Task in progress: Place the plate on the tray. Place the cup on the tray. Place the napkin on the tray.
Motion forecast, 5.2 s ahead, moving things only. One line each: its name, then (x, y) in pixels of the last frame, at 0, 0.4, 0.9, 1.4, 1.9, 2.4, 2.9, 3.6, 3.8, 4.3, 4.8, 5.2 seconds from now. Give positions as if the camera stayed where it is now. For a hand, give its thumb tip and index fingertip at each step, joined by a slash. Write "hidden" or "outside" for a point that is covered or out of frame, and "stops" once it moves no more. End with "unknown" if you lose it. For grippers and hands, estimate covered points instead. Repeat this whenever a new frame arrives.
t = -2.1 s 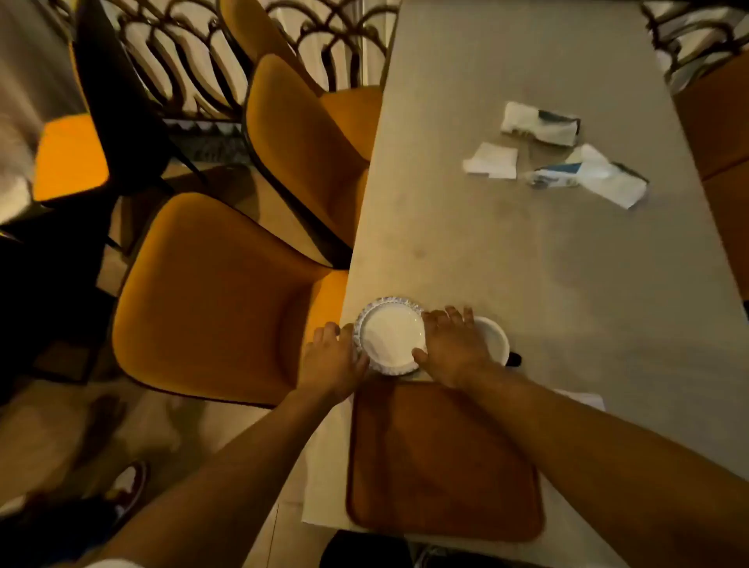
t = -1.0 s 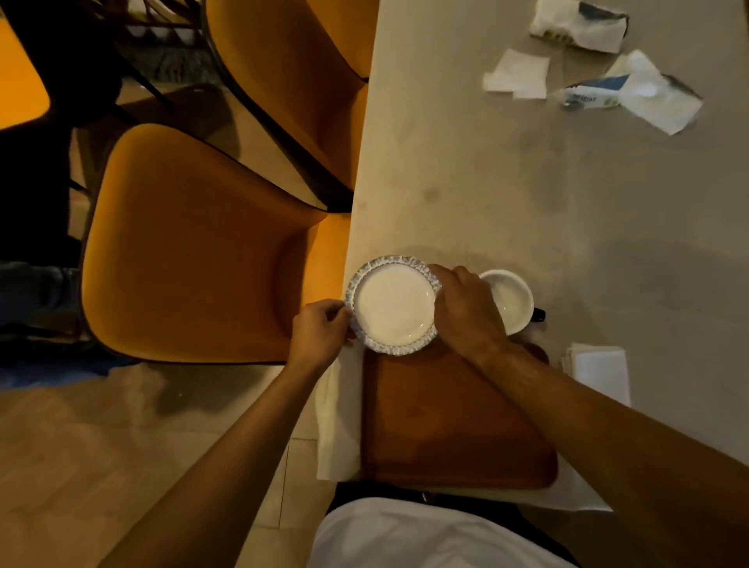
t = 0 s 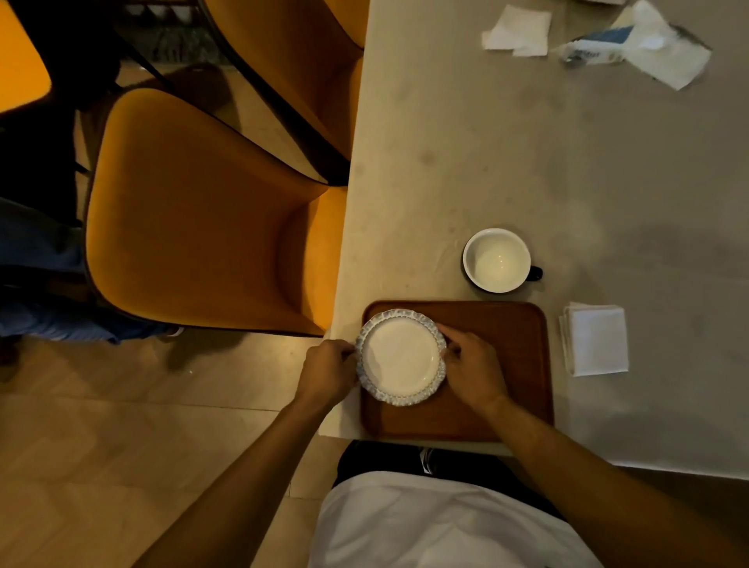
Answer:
white plate with patterned rim: (401, 357) (401, 349) (401, 341) (402, 340) (419, 338) stops
black cup with white interior: (496, 260) (496, 260) (496, 260) (496, 260) (496, 260) (502, 265) (511, 324) (519, 324) stops
left hand: (352, 354)/(359, 355) (353, 345)/(356, 344) (353, 336)/(355, 333) (350, 340)/(355, 339) (413, 269)/(412, 262) (475, 271)/(484, 246) (483, 329)/(489, 306) (497, 330)/(493, 308) (496, 326)/(492, 308) (519, 301)/(509, 280) (605, 326)/(596, 297) (607, 322)/(600, 306)
right hand: (445, 349)/(440, 322) (444, 339)/(438, 317) (442, 331)/(440, 322) (442, 333)/(441, 328) (527, 274)/(544, 261) (531, 279)/(531, 258) (538, 331)/(535, 305) (550, 329)/(549, 306) (552, 329)/(557, 306) (605, 342)/(601, 324) (602, 358)/(619, 349) (610, 357)/(618, 346)

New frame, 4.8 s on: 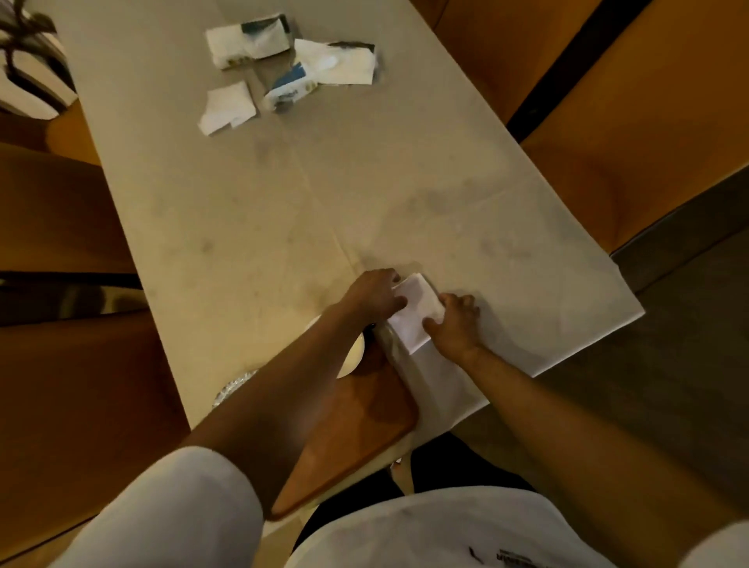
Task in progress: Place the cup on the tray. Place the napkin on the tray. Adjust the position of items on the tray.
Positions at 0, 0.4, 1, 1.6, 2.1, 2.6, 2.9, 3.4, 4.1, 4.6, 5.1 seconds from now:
white plate with patterned rim: (234, 385) (234, 385) (234, 385) (234, 385) (234, 385) (234, 385) (234, 385) (234, 385) (234, 385) (226, 438) (218, 442)
folded white napkin: (413, 313) (408, 319) (408, 314) (357, 427) (361, 414) (360, 410) (362, 411) (366, 414) (358, 416) stops
left hand: (403, 301)/(392, 279) (404, 296)/(398, 284) (385, 293)/(378, 293) (335, 430)/(331, 423) (337, 424)/(330, 415) (336, 427)/(325, 413) (340, 438)/(331, 418) (346, 446)/(340, 418) (311, 450)/(313, 444) (215, 461)/(206, 454) (218, 453)/(216, 441)
right hand: (425, 324)/(439, 305) (426, 320)/(436, 304) (427, 306)/(416, 295) (369, 406)/(369, 400) (395, 401)/(381, 389) (392, 386)/(384, 376) (392, 399)/(367, 367) (398, 406)/(373, 367) (344, 414)/(331, 397) (281, 413)/(279, 374) (294, 408)/(279, 377)

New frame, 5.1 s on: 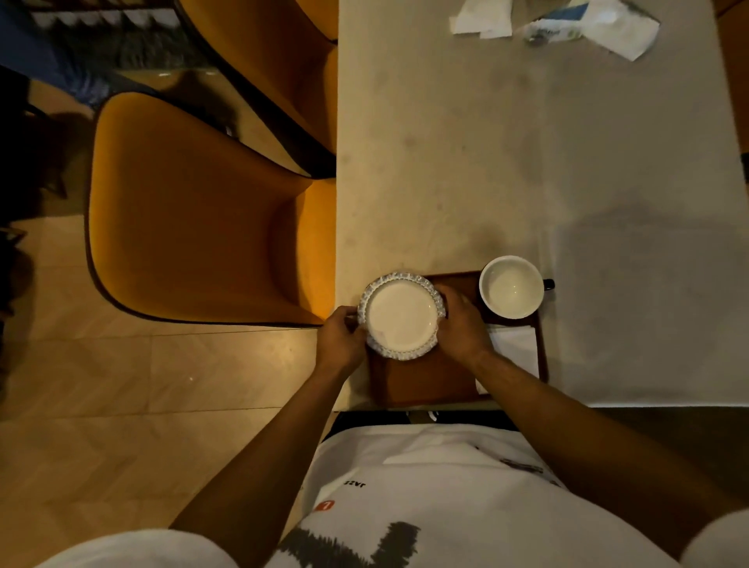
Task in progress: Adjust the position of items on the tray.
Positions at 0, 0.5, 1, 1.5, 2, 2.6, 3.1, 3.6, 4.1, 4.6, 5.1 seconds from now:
white plate with patterned rim: (401, 315) (403, 332) (406, 361) (408, 374) (413, 376) (453, 376) stops
black cup with white interior: (511, 287) (511, 287) (511, 287) (511, 287) (511, 287) (511, 286) (507, 287) (463, 291) (453, 291) stops
left hand: (362, 325)/(359, 314) (363, 343)/(360, 330) (365, 366)/(360, 352) (365, 377)/(361, 363) (368, 355)/(355, 341) (483, 291)/(468, 274) (483, 303)/(481, 280) (437, 310)/(435, 284) (428, 308)/(425, 286) (430, 313)/(422, 310) (496, 368)/(500, 338)
right hand: (442, 323)/(436, 289) (443, 336)/(435, 307) (441, 355)/(438, 331) (438, 364)/(437, 341) (445, 358)/(441, 334) (541, 295)/(540, 270) (530, 297)/(531, 266) (488, 300)/(484, 270) (474, 299)/(472, 270) (522, 295)/(529, 277) (530, 366)/(529, 341)

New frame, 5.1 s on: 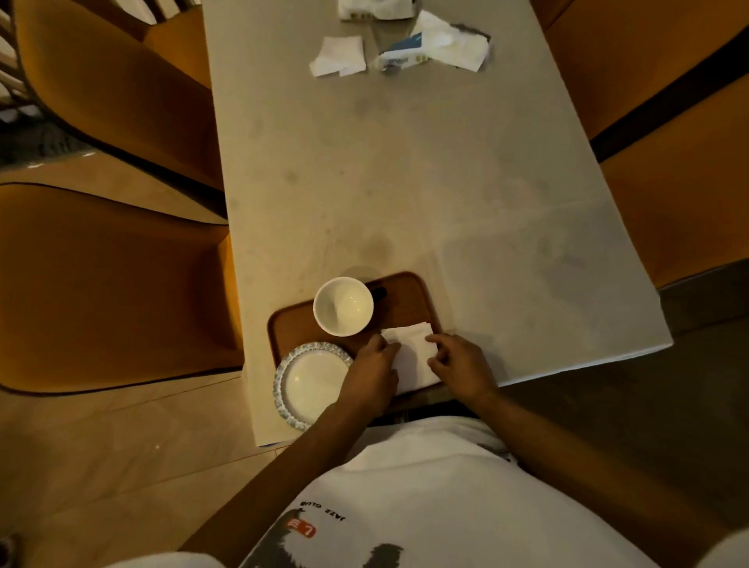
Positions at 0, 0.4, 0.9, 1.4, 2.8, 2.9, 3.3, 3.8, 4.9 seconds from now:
left hand: (396, 370)/(398, 340) (397, 379)/(396, 342) (395, 381)/(394, 343) (411, 389)/(395, 339) (401, 377)/(392, 344) (397, 371)/(387, 344) (405, 389)/(389, 347) (402, 386)/(387, 342) (384, 392)/(360, 359)
right hand: (431, 361)/(428, 338) (434, 366)/(427, 337) (435, 368)/(427, 338) (432, 372)/(428, 339) (414, 374)/(413, 329) (413, 375)/(412, 327) (409, 389)/(407, 333) (410, 382)/(406, 330) (410, 365)/(406, 335)

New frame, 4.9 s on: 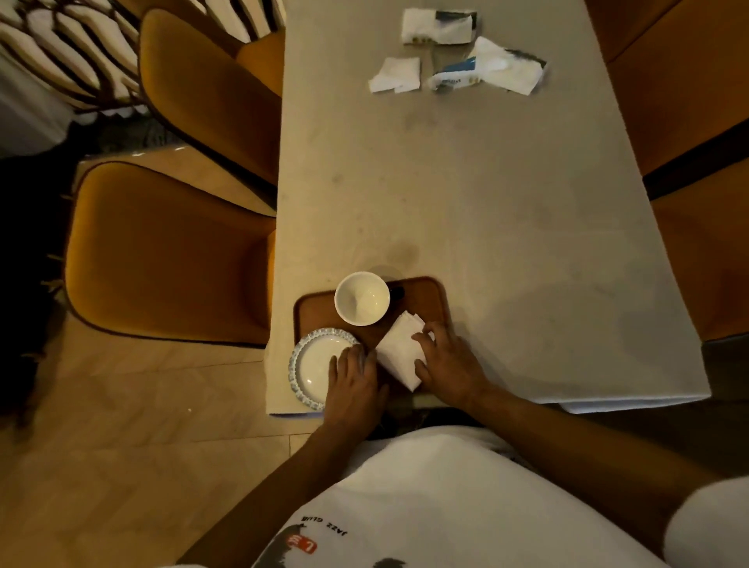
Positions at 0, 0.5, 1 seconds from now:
left hand: (387, 383)/(370, 349) (358, 384)/(331, 342) (355, 389)/(340, 355)
right hand: (415, 363)/(417, 335) (393, 381)/(406, 342) (378, 380)/(393, 339)

